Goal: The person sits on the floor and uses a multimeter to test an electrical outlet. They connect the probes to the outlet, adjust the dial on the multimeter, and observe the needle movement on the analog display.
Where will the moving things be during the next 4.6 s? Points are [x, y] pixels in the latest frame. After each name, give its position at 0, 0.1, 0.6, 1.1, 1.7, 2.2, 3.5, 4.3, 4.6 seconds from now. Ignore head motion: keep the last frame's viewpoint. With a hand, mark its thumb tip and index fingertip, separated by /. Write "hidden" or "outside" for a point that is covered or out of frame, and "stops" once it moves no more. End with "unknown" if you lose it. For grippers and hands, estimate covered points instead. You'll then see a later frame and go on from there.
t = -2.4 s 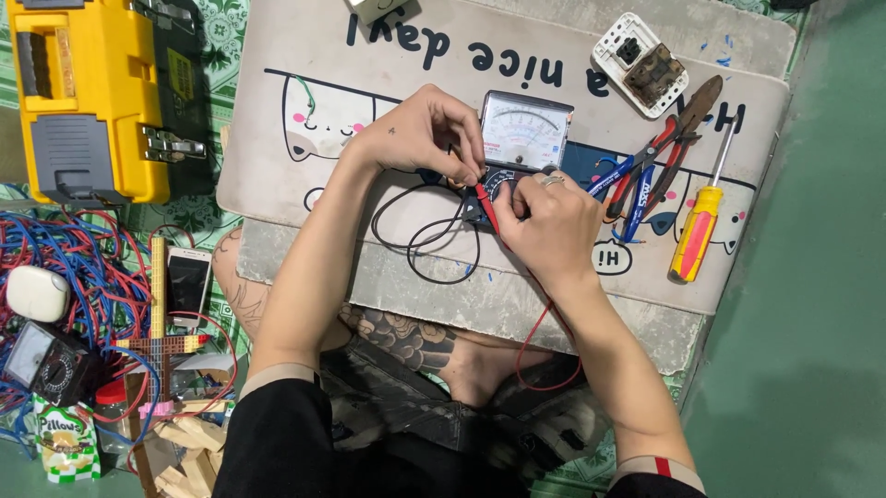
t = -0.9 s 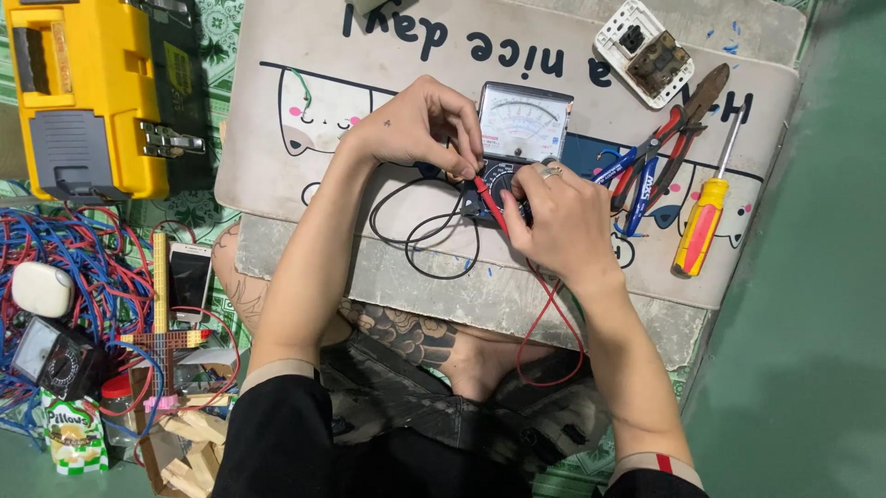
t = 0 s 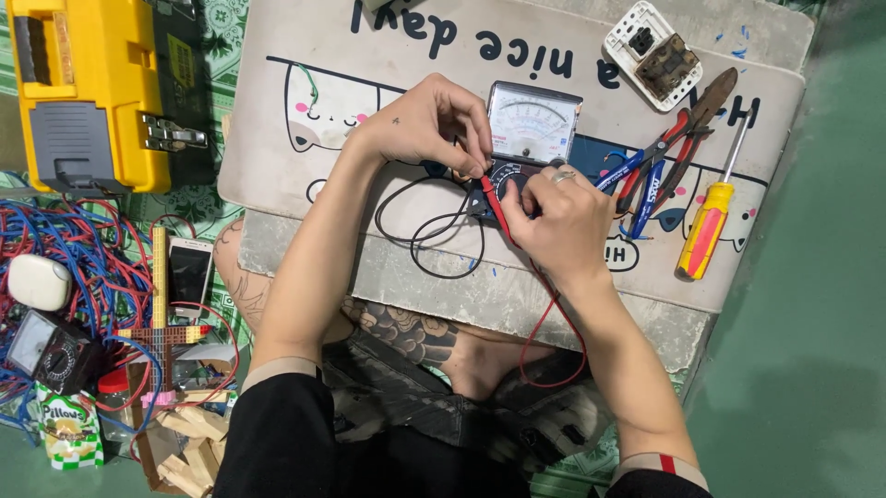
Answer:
right hand: [517, 182]/[530, 209] [517, 180]/[530, 212] [536, 180]/[544, 200] [520, 181]/[528, 212] [559, 172]/[541, 208] [529, 206]/[524, 178] [517, 218]/[522, 172] [521, 212]/[520, 177] [515, 205]/[526, 186]

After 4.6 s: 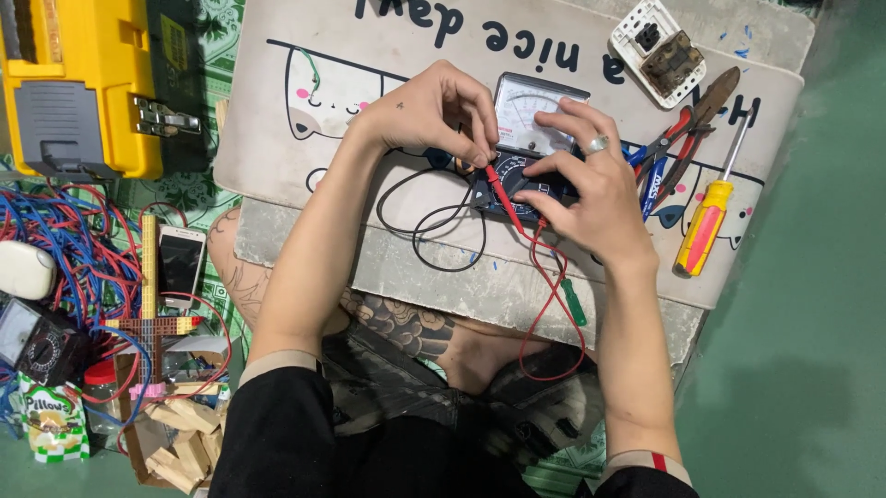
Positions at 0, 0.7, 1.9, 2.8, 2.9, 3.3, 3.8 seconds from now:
analog multimeter: [533, 149] [533, 151] [513, 176] [513, 176] [513, 176] [513, 176] [518, 166]
red test probe: [504, 196] [502, 195] [497, 193] [470, 142] [468, 140] [469, 139] [478, 135]
black test probe: hidden hidden hidden [439, 155] [440, 154] [444, 145] [449, 132]
left hand: [480, 164]/[492, 145] [479, 164]/[491, 145] [478, 159]/[485, 134] [437, 102]/[442, 47] [442, 100]/[446, 46] [445, 94]/[446, 40] [457, 87]/[456, 39]
right hand: [518, 198]/[530, 179] [516, 189]/[536, 199] [596, 190]/[576, 184] [551, 217]/[530, 218] [526, 207]/[527, 211] [502, 200]/[528, 220] [502, 209]/[506, 200]

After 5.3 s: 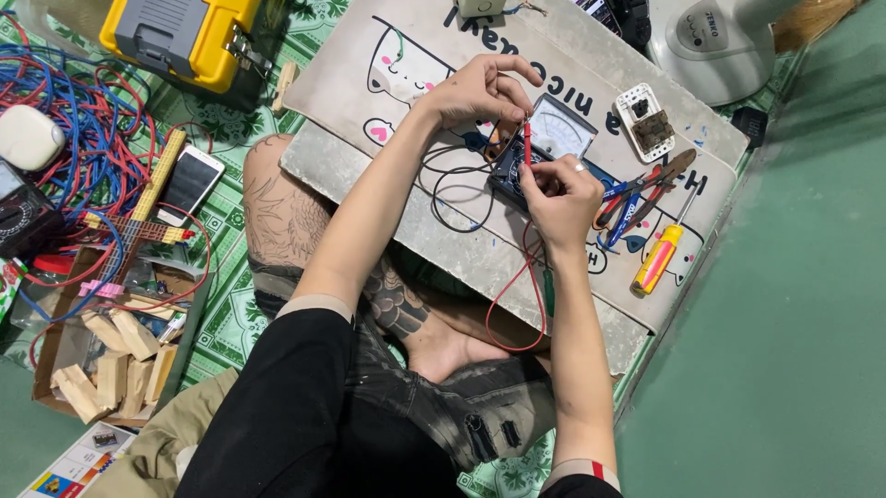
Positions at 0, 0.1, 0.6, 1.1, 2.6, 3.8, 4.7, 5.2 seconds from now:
red test probe: [527, 147] [527, 148] [523, 152] [541, 153] [563, 168] [543, 185] [481, 175] [516, 181]
left hand: [521, 119]/[538, 86] [522, 121]/[539, 87] [519, 125]/[538, 92] [519, 126]/[533, 96] [520, 149]/[529, 117] [513, 168]/[523, 136] [486, 139]/[498, 93] [508, 147]/[524, 110]
right hand: [526, 167]/[530, 171] [525, 168]/[529, 171] [524, 174]/[526, 174] [545, 164]/[547, 162] [566, 180]/[571, 168] [550, 194]/[551, 184] [551, 196]/[546, 183] [520, 188]/[529, 177]

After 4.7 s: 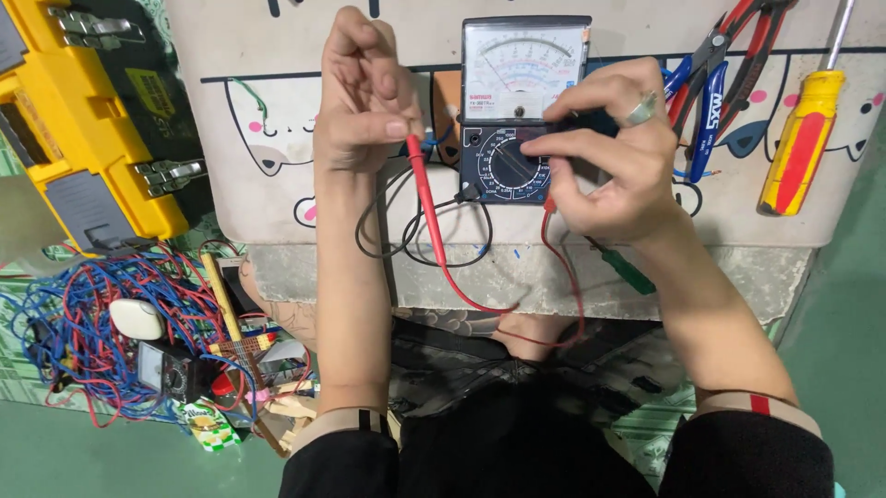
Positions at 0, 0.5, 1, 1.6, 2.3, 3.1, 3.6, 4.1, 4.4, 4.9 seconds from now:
analog multimeter: [519, 118] [515, 110] [494, 145] [515, 132] [506, 153] [551, 111] stops
red test probe: [425, 196] [489, 154] [490, 146] [489, 163] [484, 170] [508, 125] [511, 85] [529, 96] [503, 104] [506, 104]
left hand: [405, 124]/[366, 39] [450, 98]/[432, 15] [452, 93]/outside [444, 118]/[419, 22] [432, 120]/[411, 33] [465, 70]/outside [470, 41]/[461, 1] [486, 43]/[483, 11] [446, 56]/[449, 23] [447, 56]/[460, 26]
right hand: [558, 155]/[533, 149] [500, 165]/[501, 150] [482, 188]/[473, 158] [506, 180]/[500, 126] [478, 206]/[496, 206] [674, 253]/[674, 247] [714, 254]/[705, 251] [704, 239]/[694, 237] [687, 242]/[673, 238] [681, 257]/[662, 251]

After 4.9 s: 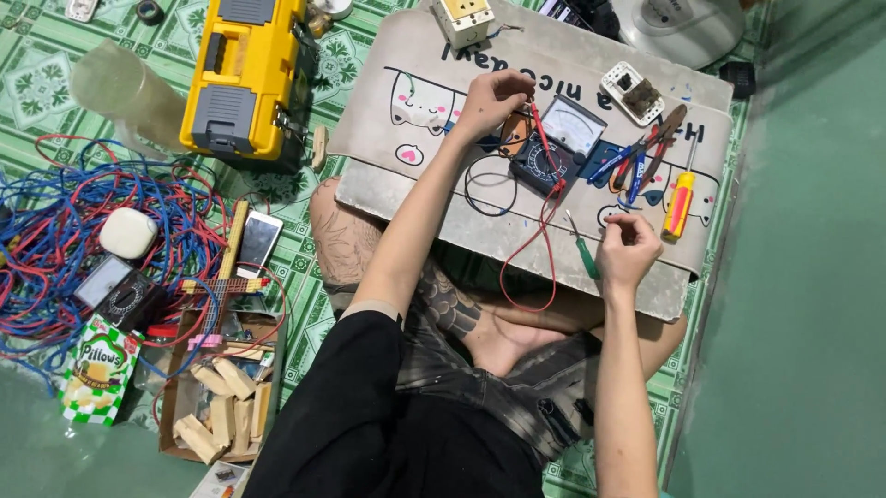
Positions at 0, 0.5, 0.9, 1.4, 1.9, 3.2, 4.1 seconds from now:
red test probe: [540, 130] [540, 136] [539, 138] [537, 145] [541, 139] [564, 143] [567, 142]
left hand: [523, 98]/[535, 85] [521, 99]/[533, 89] [533, 86]/[535, 103] [532, 104]/[529, 118] [529, 116]/[539, 114] [540, 95]/[553, 87] [537, 100]/[542, 97]
right hand: [616, 227]/[607, 221] [609, 230]/[600, 223] [600, 231]/[593, 226] [607, 158]/[595, 162] [571, 149]/[569, 148] [562, 152]/[566, 147] [561, 151]/[571, 145]

